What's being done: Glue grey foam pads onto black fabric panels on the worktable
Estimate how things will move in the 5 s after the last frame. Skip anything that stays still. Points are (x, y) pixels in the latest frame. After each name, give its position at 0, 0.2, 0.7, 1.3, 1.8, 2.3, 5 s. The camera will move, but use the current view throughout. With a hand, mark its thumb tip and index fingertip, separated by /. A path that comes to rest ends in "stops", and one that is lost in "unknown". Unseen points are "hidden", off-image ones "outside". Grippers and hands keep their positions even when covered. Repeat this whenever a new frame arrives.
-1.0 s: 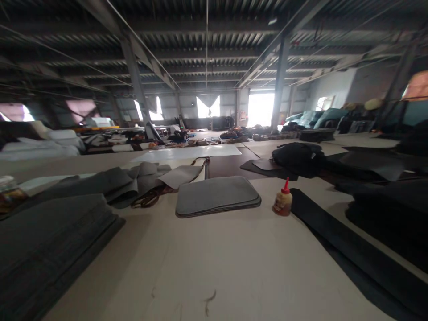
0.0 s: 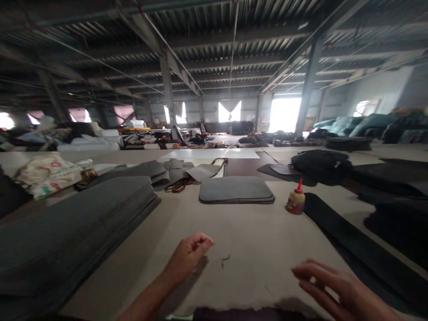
left hand: (211, 244)/(213, 249) (200, 212)/(202, 216) (204, 194)/(202, 190) (204, 195)/(201, 192) (204, 196)/(202, 193) (205, 197)/(203, 193) (198, 201)/(198, 193)

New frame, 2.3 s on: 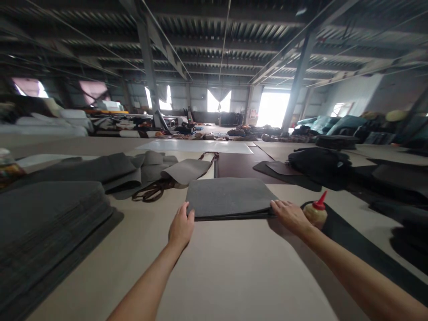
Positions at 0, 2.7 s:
left hand: (191, 210)/(188, 203) (179, 217)/(181, 203)

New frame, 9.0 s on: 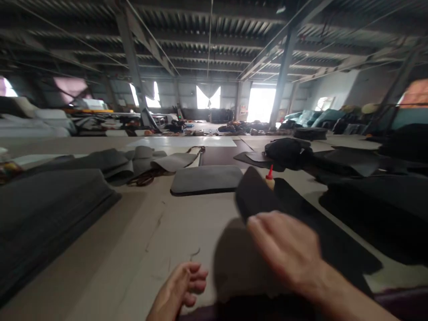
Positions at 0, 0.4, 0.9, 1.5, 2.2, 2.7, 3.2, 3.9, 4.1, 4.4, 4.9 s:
black fabric panel: (274, 218) (259, 272) (220, 251) (218, 246) stops
glue bottle with red nozzle: (270, 182) (270, 182) (270, 182) (270, 182) (270, 182) (267, 182) (231, 225) (157, 275) (150, 280) (139, 284) (128, 284)
left hand: (190, 268)/(199, 270) (197, 250)/(197, 250) (168, 235)/(168, 229) (167, 237)/(164, 224) (238, 285)/(242, 272) unknown
right hand: (257, 234)/(245, 226) (196, 309)/(194, 283) (282, 271)/(272, 256) (276, 264)/(269, 258) (267, 194)/(273, 188) (262, 190)/(268, 188) (246, 232)/(248, 212) (202, 258)/(207, 232) (195, 262)/(199, 239) (189, 261)/(192, 242) (181, 259)/(183, 244)

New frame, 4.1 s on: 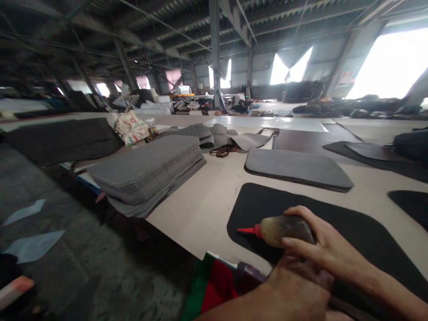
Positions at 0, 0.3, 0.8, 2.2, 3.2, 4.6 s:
glue bottle with red nozzle: (282, 231) (276, 228) (270, 225) (259, 213) (263, 181) (374, 198)
left hand: outside/(355, 261) outside/(353, 261) outside/(338, 277) (344, 311)/(332, 277) (337, 290)/(329, 279) (325, 285)/(321, 262)
right hand: (284, 236)/(286, 218) (279, 232)/(279, 217) (271, 226)/(271, 215) (266, 214)/(264, 209) (264, 182)/(265, 177) (377, 200)/(376, 191)

